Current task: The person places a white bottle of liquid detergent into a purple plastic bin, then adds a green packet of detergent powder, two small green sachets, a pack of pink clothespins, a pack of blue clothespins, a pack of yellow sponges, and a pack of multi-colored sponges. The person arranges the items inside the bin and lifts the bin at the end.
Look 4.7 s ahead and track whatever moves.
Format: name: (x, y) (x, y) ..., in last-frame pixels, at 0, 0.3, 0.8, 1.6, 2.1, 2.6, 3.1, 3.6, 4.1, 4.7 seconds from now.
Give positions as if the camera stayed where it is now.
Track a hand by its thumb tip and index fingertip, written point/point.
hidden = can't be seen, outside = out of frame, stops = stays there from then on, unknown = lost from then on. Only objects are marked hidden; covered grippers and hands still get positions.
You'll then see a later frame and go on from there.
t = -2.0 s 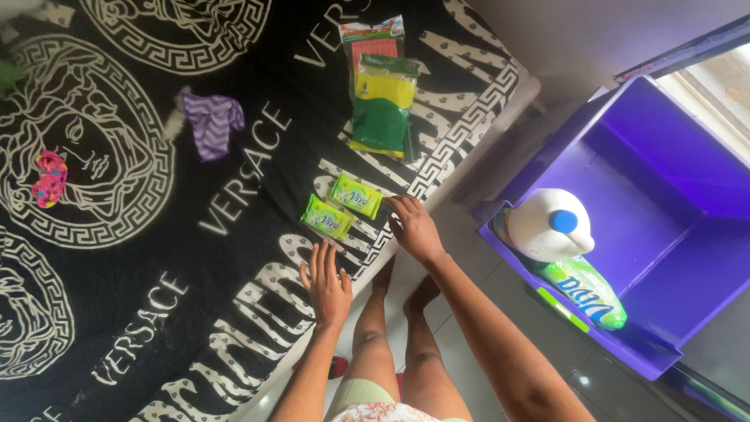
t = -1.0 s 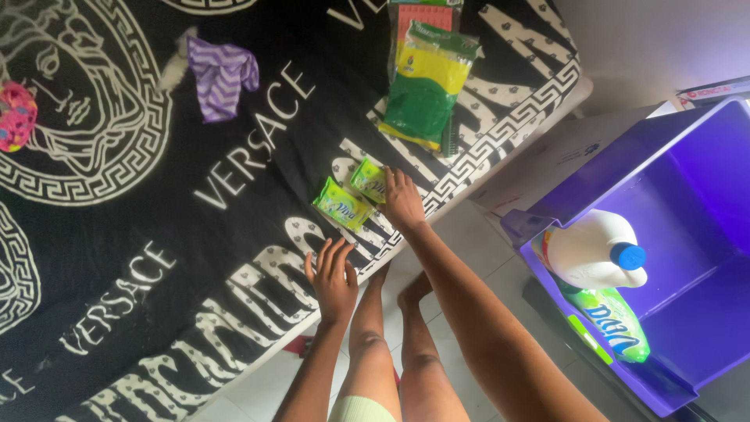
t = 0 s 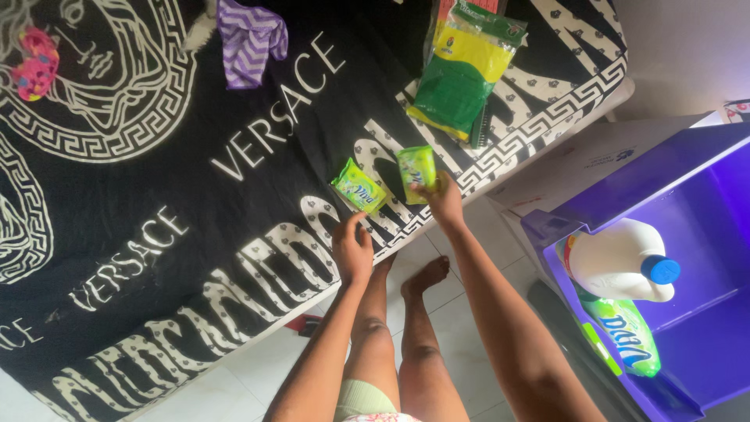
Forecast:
small green Viva sachet: (416, 172) (451, 172) (493, 187) (565, 213) (705, 282) outside (675, 261) (620, 246) (640, 252) (687, 243)
small green Viva sachet: (359, 189) (365, 184) (360, 186) (391, 176) (608, 228) (714, 257) (729, 249) (717, 255) (714, 256) (734, 272)
left hand: (363, 229)/(361, 215) (369, 184)/(356, 195) (369, 182)/(351, 195) (397, 177)/(386, 176) (605, 237)/(599, 216) (717, 265)/(707, 243) (736, 257)/(723, 239) (726, 264)/(712, 243) (722, 264)/(710, 243) (744, 278)/(728, 264)
right hand: (412, 187)/(427, 180) (443, 184)/(453, 174) (482, 202)/(486, 188) (549, 228)/(549, 210) (681, 293)/(678, 272) (733, 323)/(727, 310) (663, 263)/(658, 261) (611, 249)/(612, 253) (632, 253)/(644, 261) (729, 290)/(722, 274)

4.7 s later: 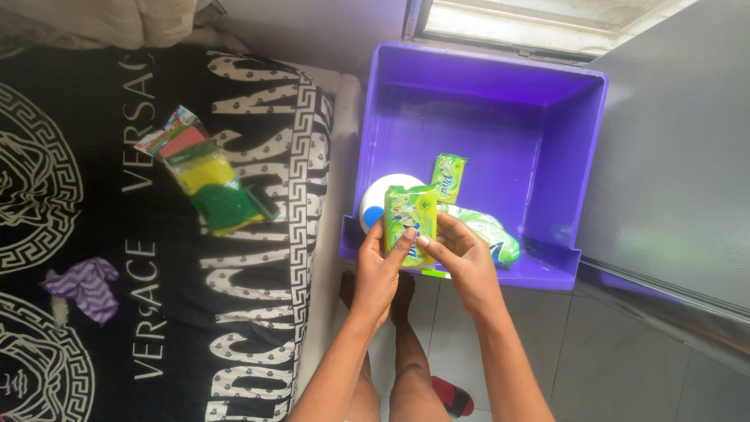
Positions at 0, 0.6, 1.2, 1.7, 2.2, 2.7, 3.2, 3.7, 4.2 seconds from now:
small green Viva sachet: (410, 225) (406, 123) (391, 130) (380, 135) (355, 140) stops
dark green scouring pad: (262, 203) (262, 203) (262, 203) (262, 203) (262, 203) (262, 203) (262, 203) (254, 185) (251, 202)
left hand: (411, 232)/(409, 214) (369, 235)/(359, 210) (347, 235)/(338, 215) (353, 237)/(345, 216) (342, 248)/(335, 228) (278, 293)/(272, 274) (259, 328)/(258, 311) (223, 350)/(227, 335) (213, 335)/(217, 318)
right hand: (424, 240)/(426, 214) (410, 131)/(420, 120) (393, 140)/(407, 127) (388, 144)/(396, 138) (398, 128)/(405, 114) (313, 301)/(313, 283) (241, 245)/(239, 221) (233, 213)/(250, 200) (227, 234)/(233, 207)

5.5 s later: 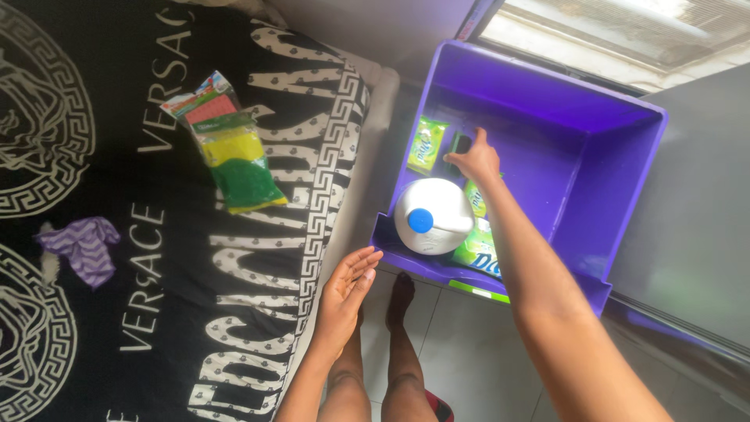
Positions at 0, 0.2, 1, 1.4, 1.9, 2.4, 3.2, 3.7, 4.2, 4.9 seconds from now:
dark green scouring pad: (461, 149) (457, 152) (430, 165) stops
green and yellow plastic bag: (238, 162) (238, 162) (238, 162) (238, 162) (234, 149) (248, 171) (325, 237) (359, 211) (356, 232) (370, 232)
left hand: (370, 272)/(373, 250) (362, 269)/(364, 249) (288, 225)/(286, 211) (281, 262)/(281, 247) (290, 303)/(292, 292) (259, 302)/(267, 288) (228, 242)/(287, 208) (280, 223)/(333, 209) (293, 225)/(338, 218) (303, 236)/(329, 230)
right hand: (447, 159)/(478, 133) (445, 166)/(465, 138) (502, 167)/(521, 148) (312, 217)/(324, 188) (234, 172)/(261, 143) (252, 178)/(251, 175) (315, 259)/(305, 247) (373, 256)/(396, 217) (351, 283)/(322, 261) (361, 267)/(356, 232)

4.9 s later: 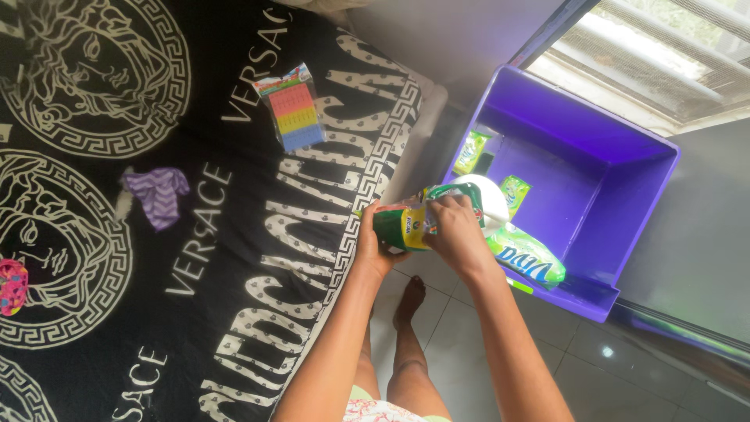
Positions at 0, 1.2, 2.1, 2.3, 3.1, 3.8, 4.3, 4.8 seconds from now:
green and yellow plastic bag: (420, 219) (408, 234) (416, 230) (412, 228) (415, 229) (408, 230) (408, 231) (406, 236)
pack of pink clothespins: hidden (381, 219) (416, 232) (438, 235) (524, 216) (475, 230) (459, 234) (495, 230)
blue clothespin: hidden hidden hidden (469, 256) (510, 256) hidden hidden hidden
left hand: (373, 203)/(389, 207) (358, 210)/(382, 214) (373, 204)/(396, 207) (369, 205)/(390, 209) (375, 217)/(397, 221) (370, 219)/(394, 224) (375, 215)/(401, 223) (381, 215)/(406, 224)
right hand: (427, 234)/(428, 202) (398, 250)/(392, 221) (435, 253)/(435, 234) (449, 254)/(450, 227) (535, 227)/(539, 208) (484, 246)/(498, 222) (462, 250)/(471, 223) (502, 246)/(517, 221)

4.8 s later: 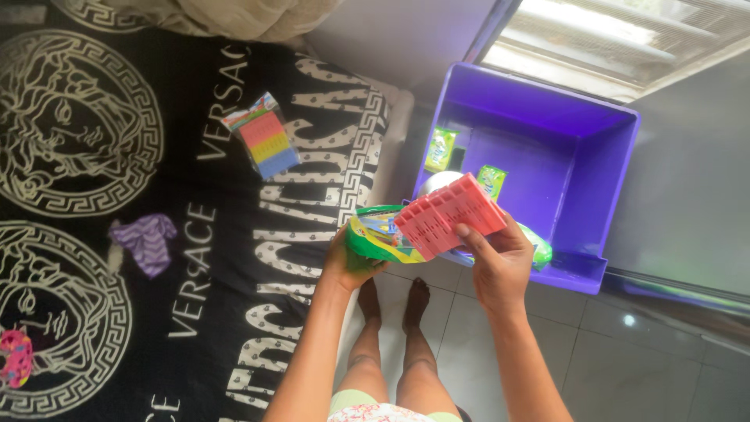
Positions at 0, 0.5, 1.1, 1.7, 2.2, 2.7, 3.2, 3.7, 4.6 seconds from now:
green and yellow plastic bag: (382, 236) (410, 224) (383, 216) (382, 208) (377, 210) (372, 208) (367, 207) (362, 207) (361, 205)
pack of pink clothespins: (450, 217) (520, 209) (558, 187) (519, 202) (512, 202) (512, 202) (509, 206) (523, 211) (518, 219)
blue clothespin: hidden (517, 251) (552, 219) (528, 213) (514, 206) (498, 198) stops
left hand: (353, 219)/(380, 224) (373, 205)/(401, 208) (365, 197)/(388, 197) (366, 186)/(387, 189) (362, 187)/(382, 191) (360, 186)/(379, 191) (357, 188)/(375, 191) (351, 187)/(370, 190) (348, 183)/(368, 186)
right hand: (464, 231)/(475, 203) (534, 221)/(535, 202) (561, 203)/(557, 194) (518, 204)/(522, 196) (533, 206)/(533, 195) (498, 193)/(497, 190) (491, 207)/(493, 209) (514, 210)/(512, 213) (532, 215)/(524, 209)

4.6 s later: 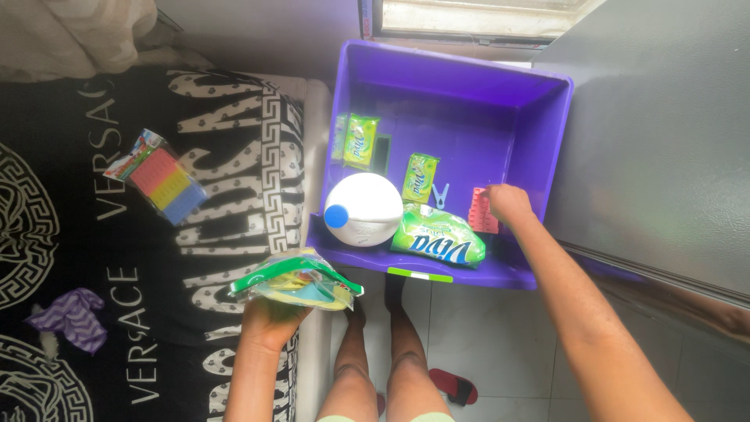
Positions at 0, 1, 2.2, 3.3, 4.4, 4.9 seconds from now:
green and yellow plastic bag: (294, 282) (279, 290) (277, 299) (339, 285) (357, 300) (362, 289)
blue clothespin: hidden (497, 309) (456, 202) (385, 265) stops
purple plastic bin: (443, 164) (438, 174) (438, 182) stops
left hand: (272, 267)/(295, 259) (267, 261)/(287, 243) (267, 269)/(286, 251) (286, 275)/(315, 261) (281, 298)/(309, 284) (297, 273)/(310, 265)
right hand: (498, 199)/(488, 195) (507, 279)/(519, 276) (463, 201)/(454, 193) (359, 343)/(341, 323) (346, 269)/(340, 273) (355, 272)/(348, 265)

